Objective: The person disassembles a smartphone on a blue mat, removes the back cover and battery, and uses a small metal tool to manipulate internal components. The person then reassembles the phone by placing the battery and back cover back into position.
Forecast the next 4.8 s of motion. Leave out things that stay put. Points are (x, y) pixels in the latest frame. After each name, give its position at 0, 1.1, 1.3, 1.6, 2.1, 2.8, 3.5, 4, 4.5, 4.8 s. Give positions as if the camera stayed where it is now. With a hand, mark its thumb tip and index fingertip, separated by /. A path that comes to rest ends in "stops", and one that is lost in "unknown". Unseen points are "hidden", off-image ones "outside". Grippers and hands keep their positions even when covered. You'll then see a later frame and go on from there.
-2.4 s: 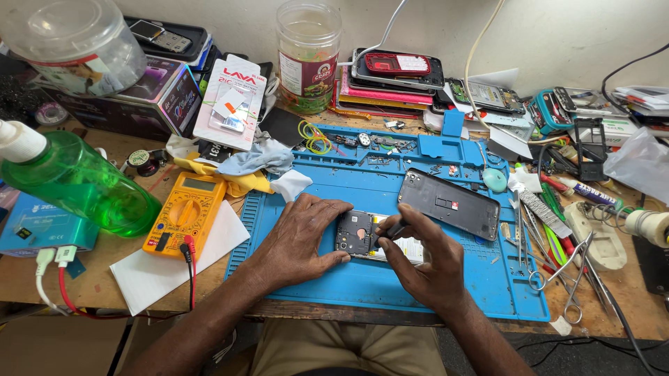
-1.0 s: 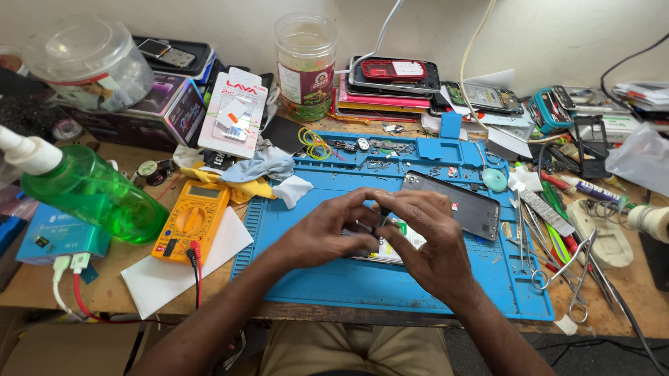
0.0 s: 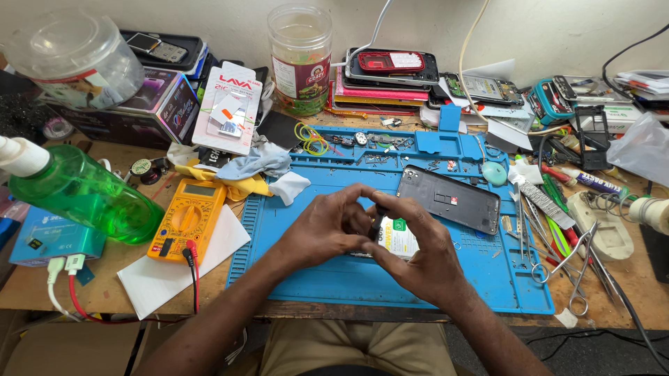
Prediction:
small black precision screwdriver: (375, 222) (480, 195) (514, 187) (455, 199) (382, 206) stops
left hand: (374, 249)/(379, 208) (400, 231)/(391, 224) (436, 215)/(443, 211) (376, 219)/(385, 202) (349, 247)/(355, 214) (369, 226)/(374, 188) (370, 216)/(375, 173) (373, 226)/(382, 180) (376, 235)/(387, 189) (371, 235)/(376, 194)
right hand: (369, 248)/(379, 197) (448, 208)/(529, 166) (486, 199)/(578, 162) (438, 215)/(491, 168) (373, 227)/(392, 186) (373, 218)/(374, 184) (372, 223)/(375, 178) (366, 226)/(370, 179) (372, 223)/(376, 179) (370, 227)/(378, 175)

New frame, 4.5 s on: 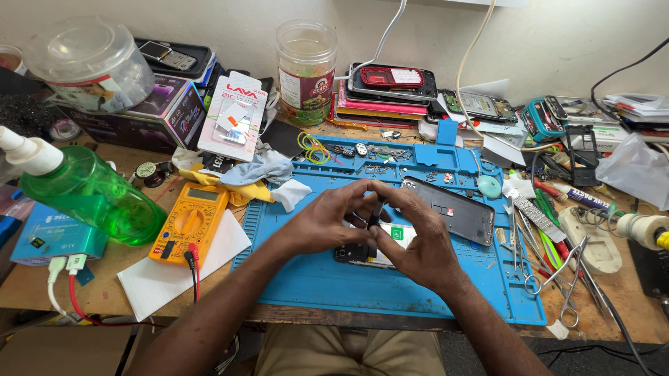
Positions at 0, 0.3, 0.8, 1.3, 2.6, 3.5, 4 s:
small black precision screwdriver: (375, 215) (379, 214) (407, 204) (524, 197) (365, 238) (363, 232) (360, 232)
left hand: (376, 242)/(387, 197) (371, 242)/(377, 202) (372, 242)/(370, 231) (424, 215)/(444, 211) (334, 266)/(346, 209) (358, 253)/(364, 213) (357, 256)/(374, 219)
right hand: (373, 230)/(377, 187) (371, 234)/(379, 183) (396, 220)/(437, 162) (502, 206)/(587, 171) (351, 251)/(365, 216) (355, 246)/(353, 205) (354, 253)/(355, 208)

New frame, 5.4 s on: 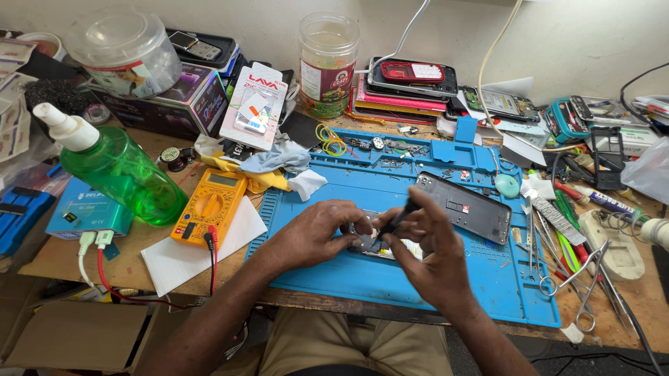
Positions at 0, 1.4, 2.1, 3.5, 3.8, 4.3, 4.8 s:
small black precision screwdriver: (393, 222) (359, 216) (359, 218) (376, 212) (403, 204) (562, 202) (394, 202)
left hand: (359, 244)/(365, 232) (351, 245)/(362, 223) (359, 237)/(372, 198) (344, 234)/(351, 220) (368, 239)/(367, 232) (456, 218)/(466, 211) (347, 263)/(364, 201)
right hand: (386, 239)/(409, 189) (357, 232)/(353, 193) (357, 231)/(353, 193) (372, 226)/(387, 170) (397, 218)/(432, 161) (538, 207)/(632, 173) (383, 215)/(400, 173)

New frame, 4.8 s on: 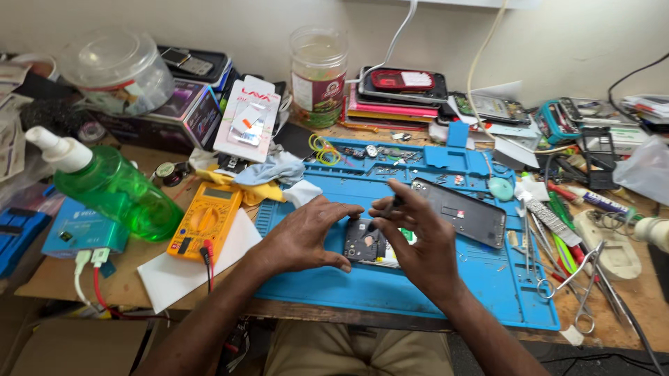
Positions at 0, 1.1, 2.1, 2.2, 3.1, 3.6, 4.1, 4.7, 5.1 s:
small black precision screwdriver: (388, 210) (366, 215) (364, 211) (364, 212) (362, 212) (362, 213) (418, 196) (512, 193) (367, 207)
left hand: (344, 271)/(359, 209) (355, 237)/(368, 201) (362, 232)/(371, 185) (361, 229)/(366, 187) (360, 236)/(372, 195) (343, 226)/(354, 204) (374, 232)/(371, 227) (401, 208)/(410, 199) (349, 267)/(359, 200)
right hand: (377, 223)/(392, 181) (358, 228)/(350, 189) (359, 224)/(352, 180) (357, 229)/(354, 179) (357, 227)/(355, 182) (361, 230)/(369, 176) (409, 209)/(458, 152) (491, 202)/(570, 165) (360, 223)/(373, 179)

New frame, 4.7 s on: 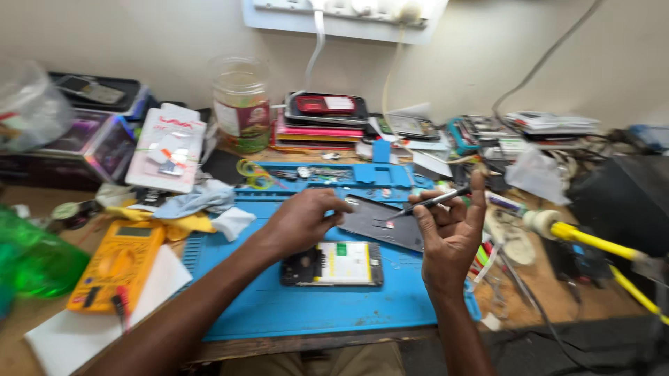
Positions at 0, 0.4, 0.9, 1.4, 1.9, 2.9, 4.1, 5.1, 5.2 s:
small black precision screwdriver: (434, 201) (305, 228) (302, 232) (287, 241) (287, 238) (291, 237) (293, 234) (295, 236) (297, 238)
left hand: (341, 223)/(349, 214) (295, 290)/(300, 220) (293, 289)/(296, 222) (293, 286)/(293, 237) (291, 253)/(294, 226) (292, 252)/(293, 211) (294, 254)/(300, 208) (300, 259)/(300, 221) (303, 258)/(296, 223)
right hand: (418, 211)/(476, 173) (301, 245)/(308, 201) (297, 248)/(302, 207) (282, 257)/(277, 216) (282, 254)/(273, 215) (282, 254)/(276, 218) (291, 247)/(284, 210) (291, 256)/(289, 207) (290, 258)/(285, 210)

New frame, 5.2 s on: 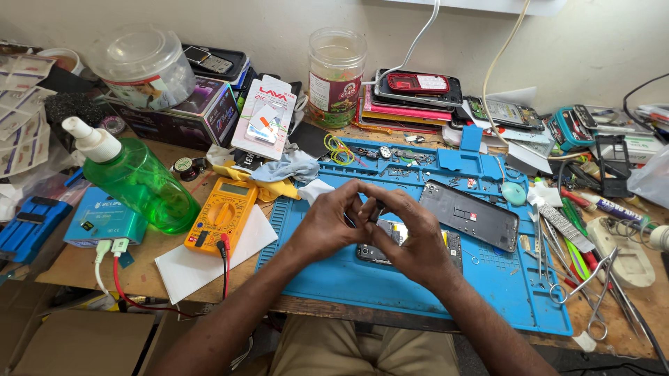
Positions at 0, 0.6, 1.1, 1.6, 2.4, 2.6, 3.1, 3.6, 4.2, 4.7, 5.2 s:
small black precision screwdriver: (373, 215) (399, 200) (548, 191) (415, 204) (396, 208) (397, 217) (393, 227) (411, 215) (524, 230) (503, 261) (501, 266)
left hand: (375, 236)/(371, 201) (362, 241)/(365, 229) (452, 227)/(454, 225) (364, 228)/(376, 195) (355, 261)/(367, 196) (356, 261)/(367, 198) (356, 260)/(367, 199) (369, 261)/(375, 231) (445, 219)/(445, 219) (355, 263)/(396, 226) (352, 269)/(388, 239)
right hand: (365, 233)/(369, 184) (385, 218)/(417, 158) (523, 194)/(624, 158) (409, 210)/(435, 165) (386, 221)/(406, 175) (387, 233)/(405, 190) (385, 237)/(401, 196) (400, 225)/(429, 182) (512, 228)/(574, 204) (496, 270)/(511, 234) (494, 279)/(510, 244)

